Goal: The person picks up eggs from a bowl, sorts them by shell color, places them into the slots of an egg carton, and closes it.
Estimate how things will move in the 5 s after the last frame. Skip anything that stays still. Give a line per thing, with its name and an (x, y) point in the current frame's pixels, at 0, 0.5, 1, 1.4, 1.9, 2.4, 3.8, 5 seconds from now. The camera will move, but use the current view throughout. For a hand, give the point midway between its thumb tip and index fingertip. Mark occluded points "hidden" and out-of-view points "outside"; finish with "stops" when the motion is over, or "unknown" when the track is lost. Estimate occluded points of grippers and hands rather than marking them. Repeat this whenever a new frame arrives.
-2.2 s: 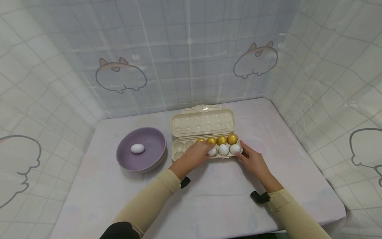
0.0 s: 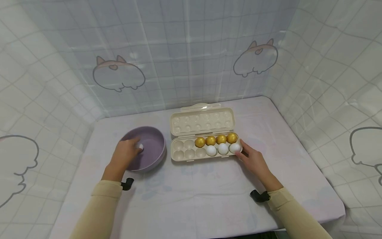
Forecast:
white egg: (139, 147) (139, 148) (140, 143) (146, 137) (158, 135) (172, 137) (200, 151) (200, 152)
left hand: (133, 145) (133, 150) (133, 145) (139, 138) (152, 135) (166, 137) (195, 152) (185, 141)

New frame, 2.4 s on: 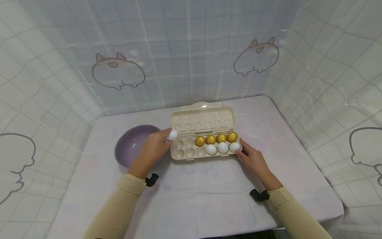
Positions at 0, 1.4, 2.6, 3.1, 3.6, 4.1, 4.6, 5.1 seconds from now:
white egg: (172, 135) (200, 150) stops
left hand: (166, 135) (195, 151) (185, 140) (169, 116) (166, 113) stops

